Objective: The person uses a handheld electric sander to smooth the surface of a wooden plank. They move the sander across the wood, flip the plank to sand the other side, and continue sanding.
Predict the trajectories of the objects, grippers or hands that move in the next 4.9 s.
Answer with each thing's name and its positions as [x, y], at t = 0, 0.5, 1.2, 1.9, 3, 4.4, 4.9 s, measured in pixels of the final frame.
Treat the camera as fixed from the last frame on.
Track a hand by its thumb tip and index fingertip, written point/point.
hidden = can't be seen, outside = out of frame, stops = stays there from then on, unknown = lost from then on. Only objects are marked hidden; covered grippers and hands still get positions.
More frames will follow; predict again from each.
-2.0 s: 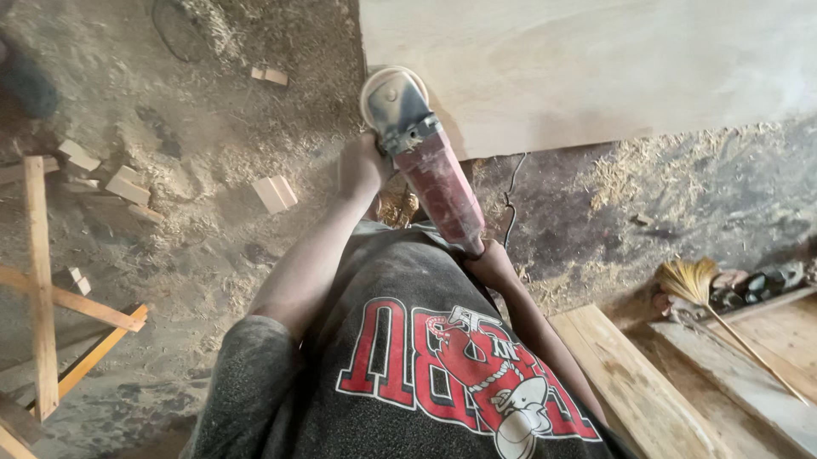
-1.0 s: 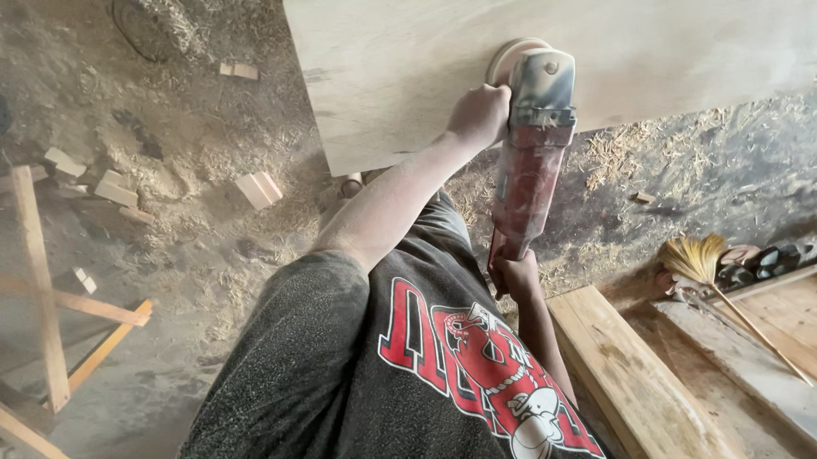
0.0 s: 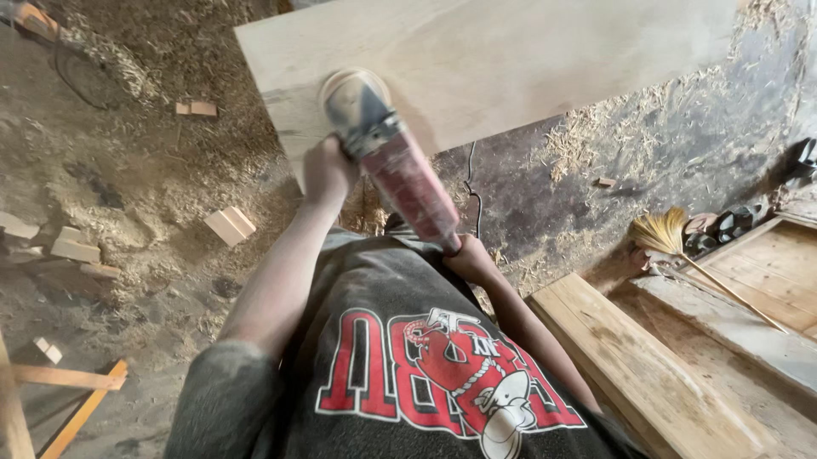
red electric disc sander: [394, 164] [565, 127] [404, 175] [397, 202] [469, 188] [579, 159] [509, 135]
left hand: [349, 149]/[348, 156] [533, 73]/[533, 83] [358, 156]/[357, 171] [348, 200]/[352, 202] [438, 159]/[428, 169] [551, 108]/[552, 114] [471, 90]/[467, 99]
right hand: [445, 259]/[446, 252] [543, 229]/[545, 231] [444, 268]/[452, 265] [442, 286]/[451, 284] [478, 281]/[483, 289] [544, 255]/[545, 253] [505, 236]/[507, 238]

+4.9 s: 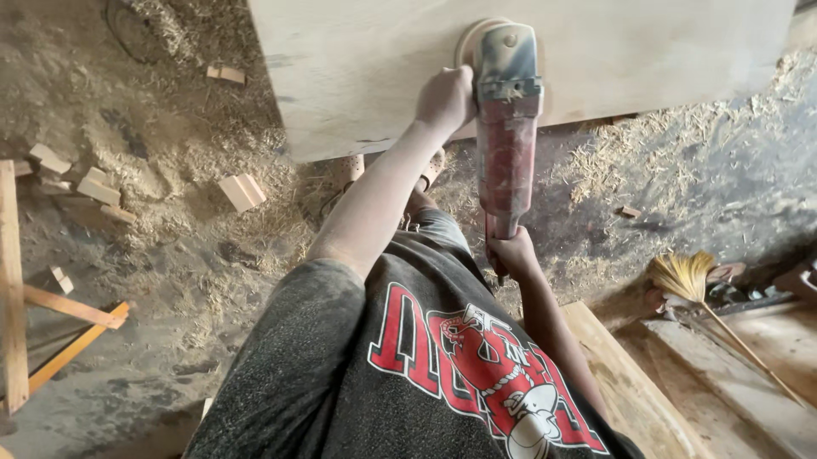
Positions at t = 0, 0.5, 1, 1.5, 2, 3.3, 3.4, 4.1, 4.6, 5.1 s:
red electric disc sander: [507, 136] [352, 120] [424, 141] [620, 161] [581, 152] [518, 179] [548, 184] [577, 171] [585, 189] [599, 157]
left hand: [472, 83]/[466, 92] [309, 106]/[300, 108] [389, 121]/[384, 124] [607, 111]/[598, 113] [550, 104]/[549, 112] [499, 156]/[487, 164] [534, 159]/[517, 169] [558, 142]/[550, 148] [569, 161]/[554, 169] [570, 114]/[564, 116]
right hand: [490, 241]/[492, 244] [409, 233]/[413, 227] [462, 245]/[468, 241] [580, 254]/[585, 261] [553, 255]/[555, 257] [535, 278]/[539, 275] [552, 283]/[555, 279] [564, 274]/[567, 274] [570, 284]/[573, 282] [568, 257]/[569, 258]

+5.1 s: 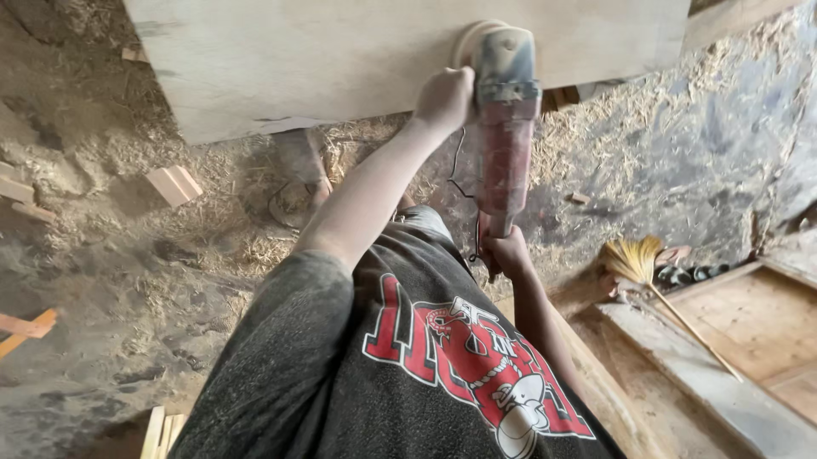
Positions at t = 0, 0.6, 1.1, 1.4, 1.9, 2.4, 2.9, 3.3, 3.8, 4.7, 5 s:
red electric disc sander: [506, 136] [287, 104] [559, 69] [658, 94] [559, 49] [307, 44] [310, 39] [513, 22] [667, 53] outside outside
left hand: [470, 91]/[465, 94] [235, 91]/[234, 95] [540, 25]/[530, 33] [644, 17]/[641, 27] outside [243, 28]/[239, 35] [256, 14]/[249, 25] outside outside outside outside
right hand: [486, 242]/[487, 242] [377, 197]/[389, 187] [548, 195]/[551, 198] [597, 200]/[600, 195] [543, 169]/[546, 171] [403, 145]/[405, 133] [400, 146]/[411, 132] [518, 157]/[519, 155] [607, 163]/[608, 158] [638, 128]/[640, 123] [641, 123]/[640, 119]

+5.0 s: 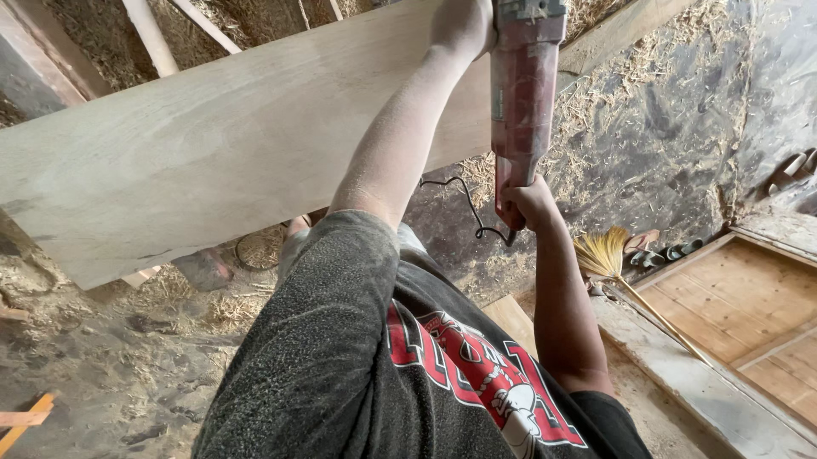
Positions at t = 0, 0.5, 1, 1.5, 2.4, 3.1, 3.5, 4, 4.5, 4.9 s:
red electric disc sander: [525, 82] [467, 94] [353, 141] [280, 184] [147, 240] [333, 258] [448, 341] [476, 369] [478, 386] [463, 379]
left hand: [490, 25]/[482, 10] [420, 32]/[416, 27] [298, 121]/[297, 124] [224, 193]/[222, 196] [89, 246]/[99, 249] [272, 220]/[280, 230] [447, 309]/[455, 311] [492, 337]/[495, 338] [498, 345]/[502, 346] [486, 342]/[490, 341]
right hand: [504, 198]/[505, 193] [464, 212]/[466, 210] [419, 238]/[422, 227] [383, 235]/[398, 229] [251, 298]/[251, 274] [349, 346]/[353, 336] [382, 396]/[383, 386] [410, 412]/[412, 397] [431, 436]/[424, 410] [398, 426]/[403, 412]

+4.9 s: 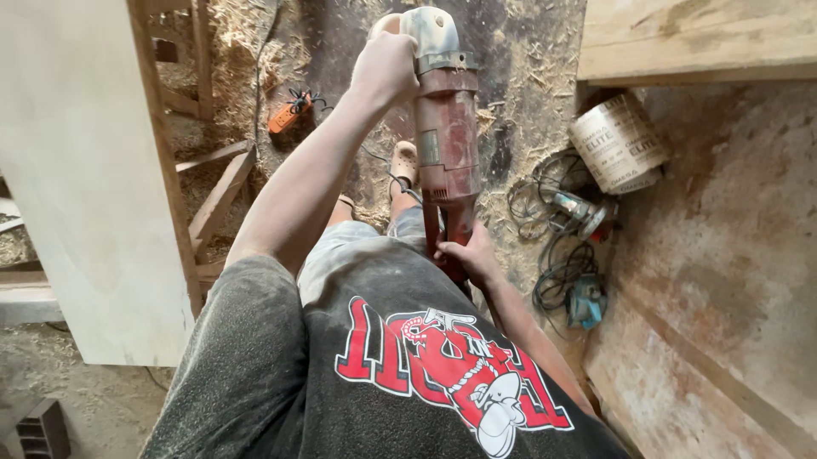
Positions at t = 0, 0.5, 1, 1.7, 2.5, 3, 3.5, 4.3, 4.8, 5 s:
red electric disc sander: [446, 134] [481, 173] [507, 193] [474, 212] [457, 201] hidden hidden [470, 148] stops
left hand: [404, 72]/[409, 65] [459, 92]/[463, 83] [477, 189]/[485, 188] [459, 210]/[455, 208] [458, 160]/[455, 160] [453, 130]/[451, 132] [443, 128]/[445, 122] [291, 212]/[288, 207] [195, 252]/[228, 234] [163, 264]/[199, 240]
right hand: [443, 246]/[448, 230] [490, 245]/[495, 215] [521, 219]/[519, 197] [495, 197]/[494, 186] [461, 149]/[459, 146] unknown

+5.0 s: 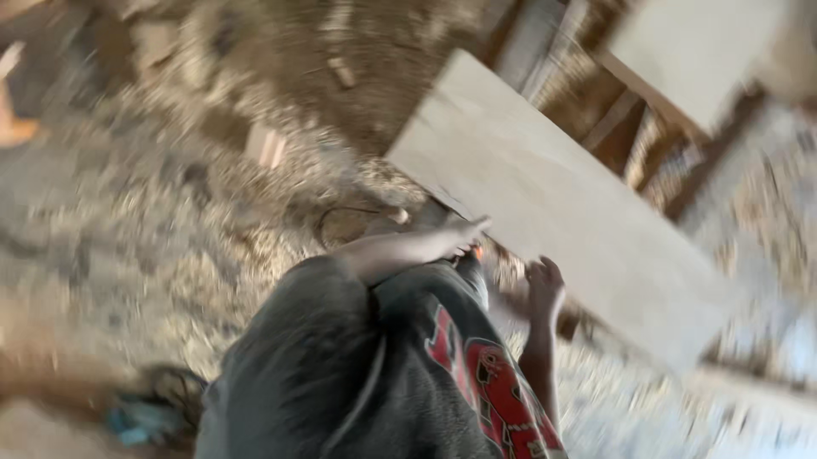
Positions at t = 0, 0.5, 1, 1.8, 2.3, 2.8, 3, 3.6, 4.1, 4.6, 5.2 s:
wide pale wooden plank: [562, 210] [562, 210] [539, 198] [409, 186] [144, 230] outside outside outside outside outside outside
left hand: [491, 219]/[479, 233] [484, 195]/[484, 221] [480, 202]/[479, 219] [328, 225]/[355, 233] [88, 296]/[141, 273] outside outside outside outside outside outside
right hand: [533, 269]/[540, 260] [585, 195]/[604, 187] [615, 172]/[624, 183] [526, 162]/[555, 157] [243, 153]/[298, 132] outside outside outside outside outside outside

